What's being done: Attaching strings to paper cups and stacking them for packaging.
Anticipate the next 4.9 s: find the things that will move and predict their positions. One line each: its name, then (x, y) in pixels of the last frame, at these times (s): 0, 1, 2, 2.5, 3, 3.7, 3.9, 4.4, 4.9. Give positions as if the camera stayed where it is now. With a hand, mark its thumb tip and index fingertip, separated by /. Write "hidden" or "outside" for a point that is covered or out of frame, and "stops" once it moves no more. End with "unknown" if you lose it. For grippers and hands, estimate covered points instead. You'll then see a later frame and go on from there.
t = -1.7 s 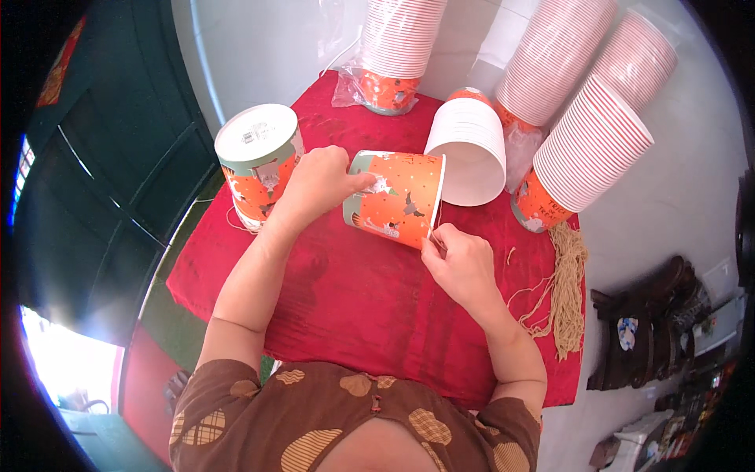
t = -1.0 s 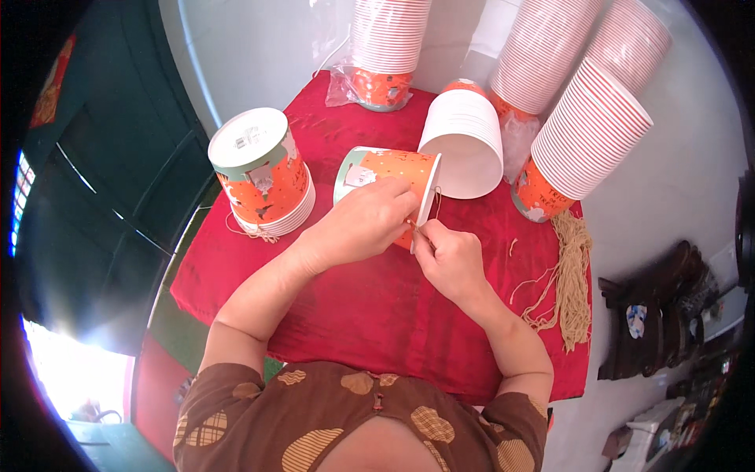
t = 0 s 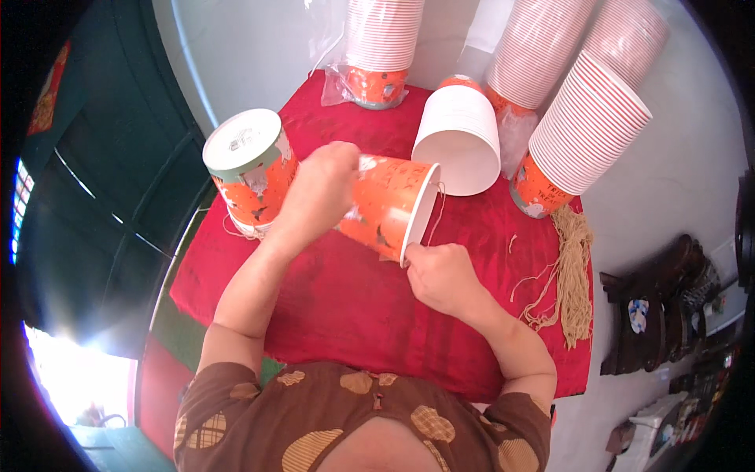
orange Halloween paper cup: (385, 205) (355, 213) (376, 219) (377, 221) (379, 224) (378, 223) (378, 223) (378, 225) (372, 220)
tan twine string: (438, 219) (405, 214) (418, 213) (421, 221) (415, 229) (421, 223) (421, 225) (420, 227) (426, 225)
left hand: (350, 170)/(350, 165) (364, 159)/(358, 139) (390, 212)/(389, 183) (390, 212)/(392, 189) (392, 220)/(394, 193) (395, 245)/(403, 191) (394, 243)/(402, 188) (397, 245)/(405, 192) (405, 242)/(404, 195)
right hand: (413, 263)/(415, 264) (383, 277)/(389, 277) (422, 215)/(402, 216) (429, 214)/(423, 223) (420, 224)/(415, 227) (419, 228)/(420, 229) (424, 222)/(422, 225) (421, 224)/(423, 235) (423, 227)/(433, 238)

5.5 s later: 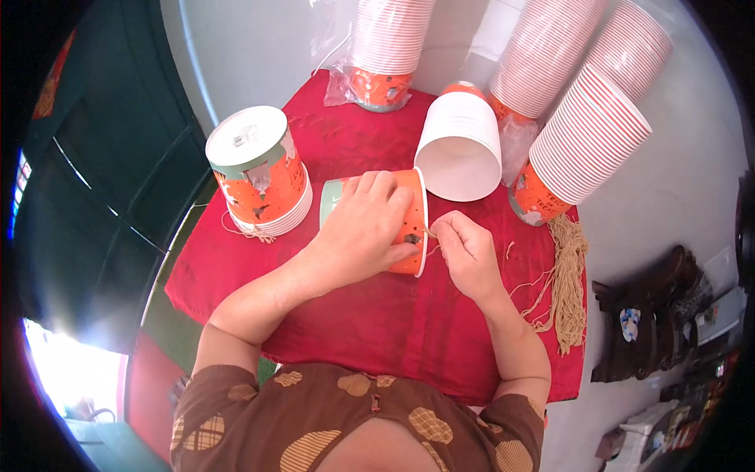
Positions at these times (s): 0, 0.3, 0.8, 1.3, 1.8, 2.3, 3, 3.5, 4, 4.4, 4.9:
left hand: (405, 244)/(407, 197) (404, 245)/(408, 198) (409, 240)/(422, 216) (409, 235)/(414, 224) (412, 237)/(407, 227) (410, 236)/(400, 234) (408, 236)/(403, 236) (409, 232)/(412, 230) (407, 231)/(412, 226) (409, 227)/(404, 226) (408, 226)/(405, 226)
right hand: (435, 228)/(436, 232) (428, 232)/(431, 239) (424, 241)/(436, 249) (422, 241)/(434, 249) (430, 244)/(432, 247) (432, 241)/(425, 235) (431, 239)/(420, 234) (424, 242)/(420, 240) (423, 240)/(428, 240) (431, 230)/(431, 234) (426, 236)/(422, 233)

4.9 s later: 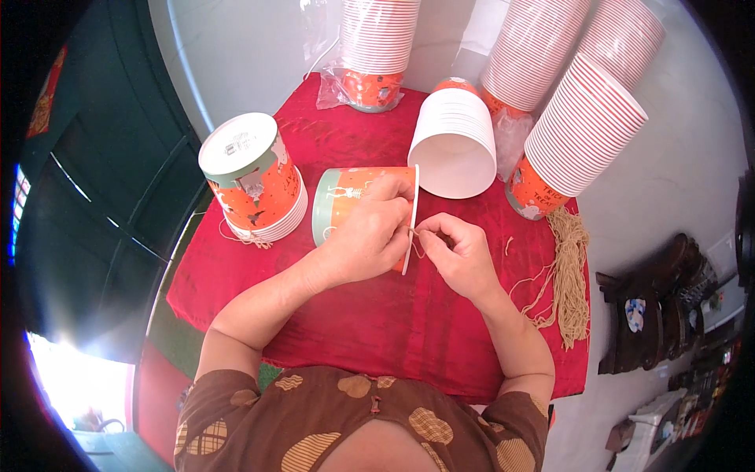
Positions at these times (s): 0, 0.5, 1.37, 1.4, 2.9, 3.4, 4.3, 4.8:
orange Halloween paper cup: (366, 215) (367, 214) (367, 214) (367, 214) (367, 213) (402, 175) (419, 157) (419, 163)
tan twine string: (416, 240) (415, 238) (413, 235) (413, 235) (414, 235) (412, 238) (408, 244) (398, 247)
left hand: (402, 227)/(399, 227) (404, 226)/(400, 225) (404, 227)/(401, 226) (404, 227)/(401, 226) (390, 200)/(381, 205) (327, 157)/(327, 131) (396, 216)/(365, 154) (371, 173)/(335, 134)
right hand: (421, 236)/(418, 233) (420, 233)/(414, 233) (417, 232)/(416, 235) (417, 232)/(415, 235) (405, 248)/(408, 251) (428, 224)/(423, 228) (408, 244)/(401, 233) (392, 249)/(394, 236)

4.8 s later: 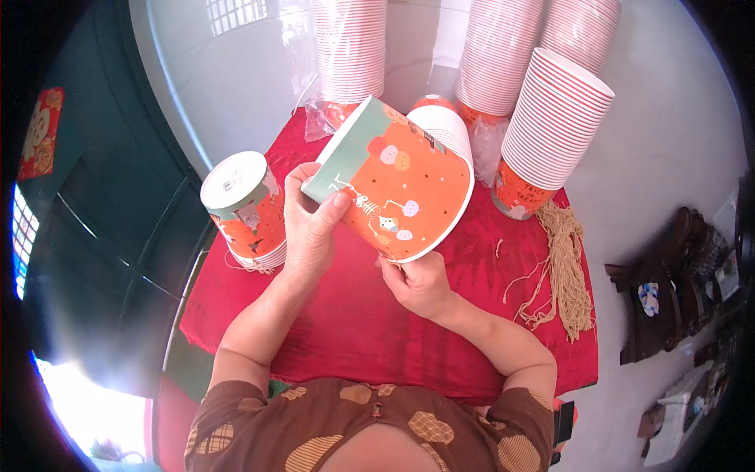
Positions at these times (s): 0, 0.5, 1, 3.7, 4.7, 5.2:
orange Halloween paper cup: (392, 179) (355, 159) (324, 178) hidden (362, 217) (333, 220)
tan twine string: (385, 260) (413, 236) (371, 265) (321, 306) (347, 303) (362, 298)
left hand: (344, 193)/(316, 163) (276, 177)/(300, 139) (234, 177)/(269, 153) unknown
right hand: (380, 262)/(380, 250) (376, 271)/(379, 242) (435, 216)/(438, 212) (436, 217)/(434, 215) (439, 211)/(444, 212) (424, 216)/(426, 200)

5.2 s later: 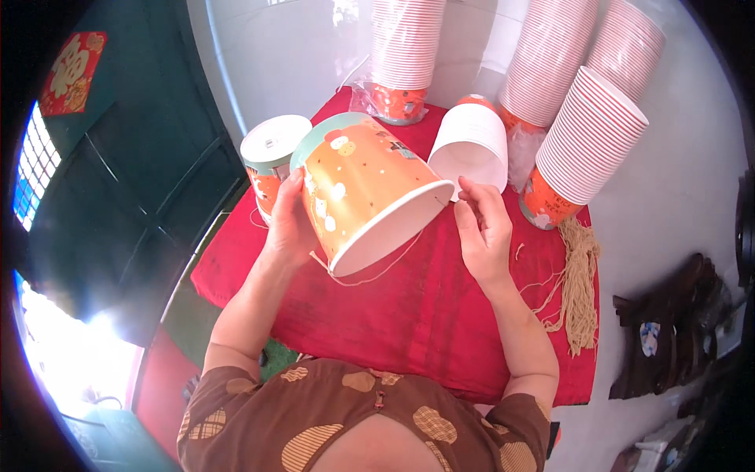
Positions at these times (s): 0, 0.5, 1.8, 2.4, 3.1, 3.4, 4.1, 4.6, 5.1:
orange Halloween paper cup: (370, 191) (340, 181) (408, 206) (391, 209) (197, 191) (185, 177) (240, 133) (279, 144) (287, 160)
tan twine string: (385, 271) (337, 262) (467, 248) (443, 243) (242, 236) (214, 218) (253, 178) (286, 194) (296, 203)
left hand: (296, 169)/(329, 160) (292, 175)/(272, 161) (353, 191)/(337, 160) (337, 174)/(341, 171) (163, 230)/(139, 160) (152, 197)/(138, 146) (192, 137)/(207, 83) (236, 142)/(266, 91) (267, 150)/(267, 105)
right hand: (458, 202)/(462, 188) (428, 220)/(421, 220) (391, 261)/(383, 244) (392, 267)/(387, 251) (367, 309)/(377, 305) (370, 305)/(368, 298) (373, 298)/(369, 292) stops

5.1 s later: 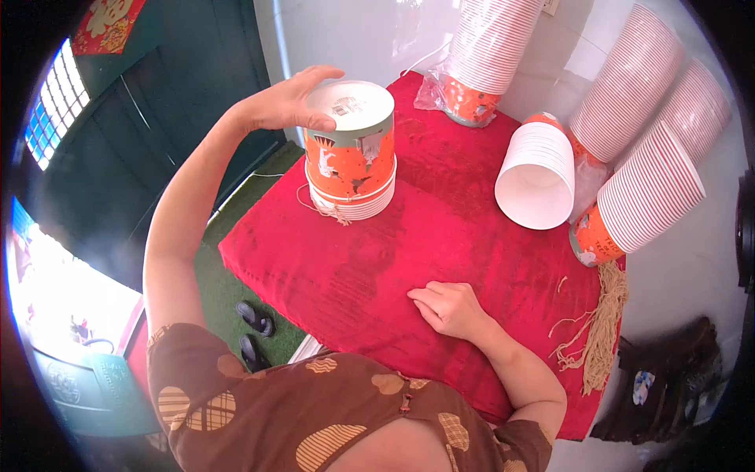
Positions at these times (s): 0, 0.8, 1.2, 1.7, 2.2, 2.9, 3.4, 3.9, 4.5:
tan twine string: (356, 192) (342, 194) (335, 200) (335, 204) (337, 204) (333, 201) (335, 202) (334, 202) (328, 207)
left hand: (337, 129)/(337, 76) (352, 118)/(330, 58) (348, 133)/(337, 69) (350, 139)/(337, 75) (351, 140)/(335, 78) (326, 210)/(325, 203) (331, 208)/(328, 203) (332, 206)/(328, 202) (316, 214)/(312, 210)

